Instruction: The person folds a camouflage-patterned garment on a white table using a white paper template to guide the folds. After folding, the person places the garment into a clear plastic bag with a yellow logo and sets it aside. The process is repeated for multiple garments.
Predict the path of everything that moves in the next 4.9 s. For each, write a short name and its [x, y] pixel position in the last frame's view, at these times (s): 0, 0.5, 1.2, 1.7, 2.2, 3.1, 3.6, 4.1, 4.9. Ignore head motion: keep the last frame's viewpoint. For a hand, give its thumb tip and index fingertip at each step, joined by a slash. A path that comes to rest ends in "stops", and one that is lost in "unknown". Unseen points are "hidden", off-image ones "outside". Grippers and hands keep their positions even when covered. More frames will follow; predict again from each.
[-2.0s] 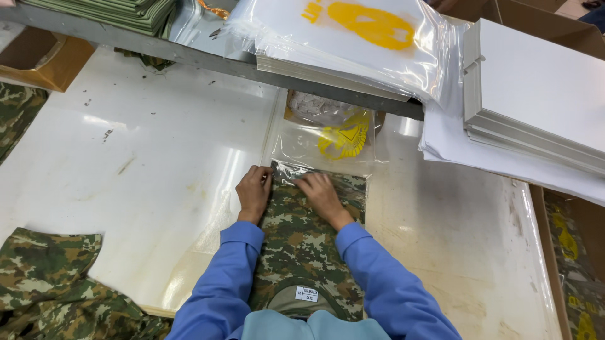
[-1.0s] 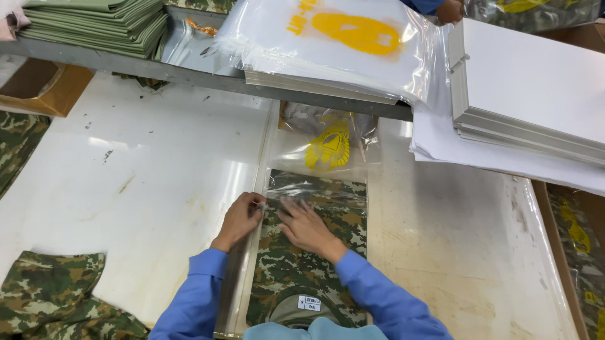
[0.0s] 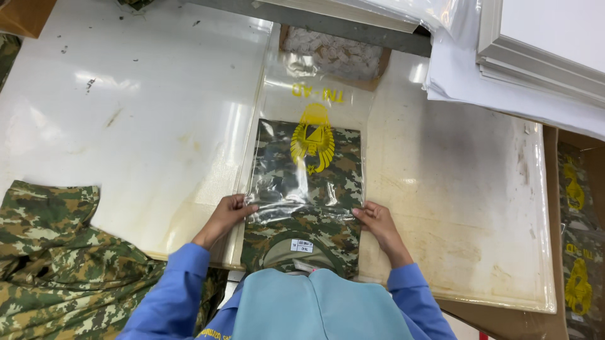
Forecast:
folded camouflage shirt with size sticker: [304, 198] [304, 198] [310, 176] [307, 192] [273, 175] [260, 186] [262, 182] [267, 178] [342, 240]
clear plastic bag with yellow logo: [312, 137] [303, 194] [310, 174] [307, 187] [276, 173] [264, 180] [268, 178] [273, 177] [341, 230]
left hand: [255, 212]/[254, 210] [254, 281]/[254, 280] [302, 264]/[297, 240] [312, 283]/[311, 277] [293, 272]/[301, 253] [229, 271]/[222, 257] [236, 263]/[232, 256] [215, 277]/[214, 250] outside
right hand: [354, 215]/[355, 214] [356, 277]/[359, 278] [372, 269]/[371, 258] [317, 278]/[322, 260] [310, 256]/[324, 249] [328, 253]/[328, 243] [327, 246]/[331, 247] [353, 276]/[354, 256] [377, 287]/[373, 284]

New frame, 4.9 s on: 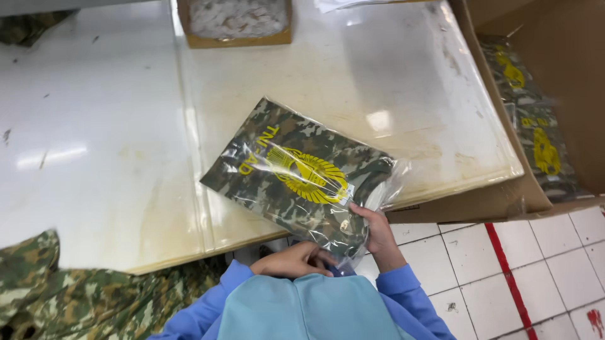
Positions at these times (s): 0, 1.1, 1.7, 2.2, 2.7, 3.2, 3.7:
folded camouflage shirt with size sticker: [301, 178] [504, 68] hidden hidden hidden [539, 134] [539, 134]
clear plastic bag with yellow logo: [304, 177] [498, 68] hidden hidden hidden [541, 140] [541, 140]
camouflage T-shirt: hidden hidden outside outside [212, 177] [271, 155] [302, 146]
left hand: [333, 280]/[339, 269] [339, 203]/[328, 191] [121, 330]/outside outside [192, 273]/[164, 253] [202, 229]/[168, 245] [229, 220]/[230, 220]
right hand: [354, 210]/[351, 211] [539, 120]/[530, 83] [196, 245]/[183, 256] outside [349, 60]/[343, 57] [362, 176]/[355, 167] [336, 144]/[327, 150]

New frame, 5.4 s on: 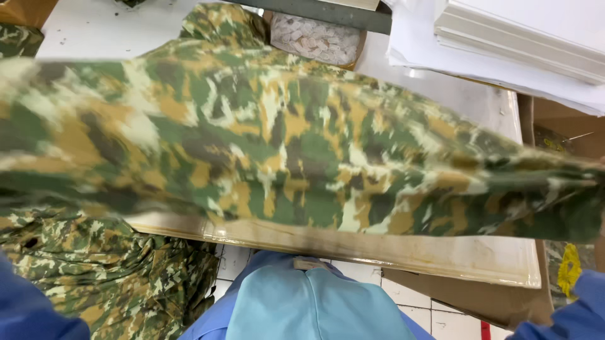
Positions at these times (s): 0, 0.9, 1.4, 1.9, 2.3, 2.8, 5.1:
camouflage T-shirt: [293, 142] [324, 185] [327, 183] [305, 166] [301, 164] [310, 162] [321, 166]
left hand: [36, 128]/[41, 141] [266, 115]/[264, 99] [261, 93]/[256, 77] [260, 89]/[253, 75] [257, 86]/[251, 76] [257, 87]/[251, 76] [199, 195]/[206, 181]

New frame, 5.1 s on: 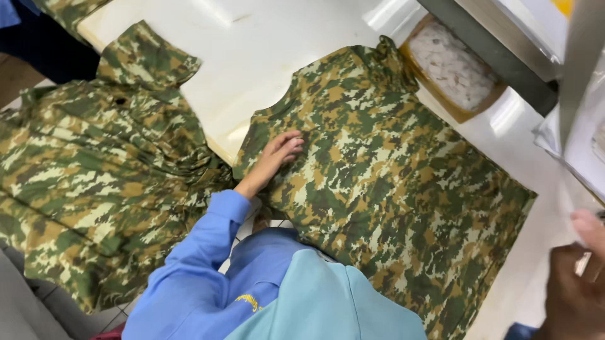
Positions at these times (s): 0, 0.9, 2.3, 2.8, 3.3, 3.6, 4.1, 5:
camouflage T-shirt: [378, 194] [378, 194] [378, 194] [378, 194] [378, 194] [384, 176] [389, 176] [397, 185]
white cardboard folding template: [581, 113] [394, 177] [329, 147] [327, 147] [332, 151] [331, 144] [332, 140] [340, 123]
left hand: [296, 146]/[301, 137] [298, 146]/[306, 145] [244, 135]/[231, 117] [242, 142]/[230, 118] [232, 141]/[211, 120] [261, 196]/[251, 188] [282, 185]/[287, 179] [358, 168]/[375, 143]
right hand: [552, 214]/[558, 220] [454, 224]/[475, 214] [395, 160]/[402, 147] [395, 156]/[402, 143] [396, 157]/[402, 143] [347, 163]/[355, 138] [343, 182]/[344, 154] [381, 179]/[395, 171]

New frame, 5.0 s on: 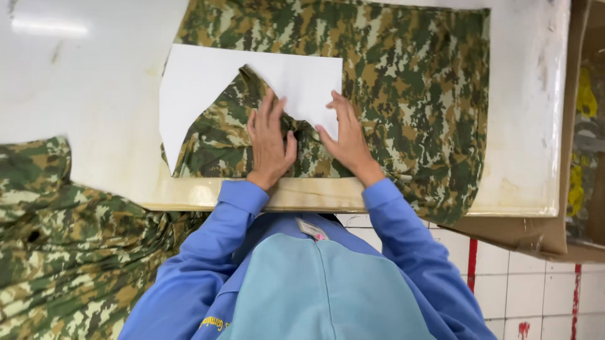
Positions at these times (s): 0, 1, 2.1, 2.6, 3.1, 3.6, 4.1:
camouflage T-shirt: [345, 104] [347, 96] [338, 83] [339, 109] [347, 113] [330, 125] [344, 121]
left hand: [290, 138]/[286, 103] [326, 131]/[322, 117] [179, 159]/[132, 148] outside [234, 113]/[233, 111] [334, 122]/[337, 109] [344, 133]/[348, 121]
right hand: [319, 130]/[327, 112] [484, 132]/[498, 115] [314, 104]/[311, 95] [472, 10]/outside [495, 93]/[499, 86] [497, 117]/[488, 117] [480, 104]/[486, 82]

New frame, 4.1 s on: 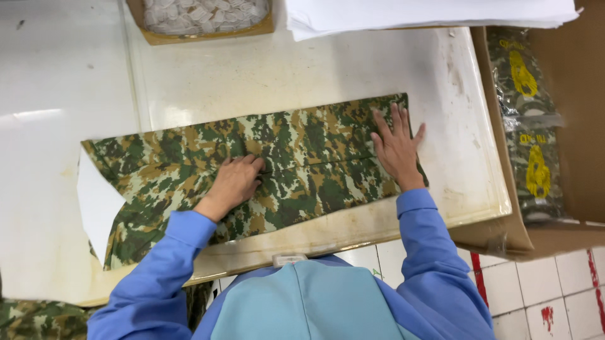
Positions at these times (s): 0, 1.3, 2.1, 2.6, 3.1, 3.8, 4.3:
camouflage T-shirt: [265, 172] [219, 201] [238, 172] [241, 169] [249, 190] [260, 183] [264, 185]
small clear plastic clip: hidden hidden hidden [111, 70] [91, 223] [68, 246] [82, 235]
left hand: [258, 189]/[260, 176] [130, 212]/[141, 217] [138, 213]/[144, 212] [139, 210]/[145, 209] [133, 215]/[138, 211] [156, 212]/[155, 210] [148, 218]/[149, 213]
right hand: [375, 136]/[375, 115] [145, 228]/[133, 216] [183, 30]/[174, 21] [137, 81]/[128, 77] [123, 210]/[117, 213] [102, 229]/[106, 236] [120, 221]/[119, 229]

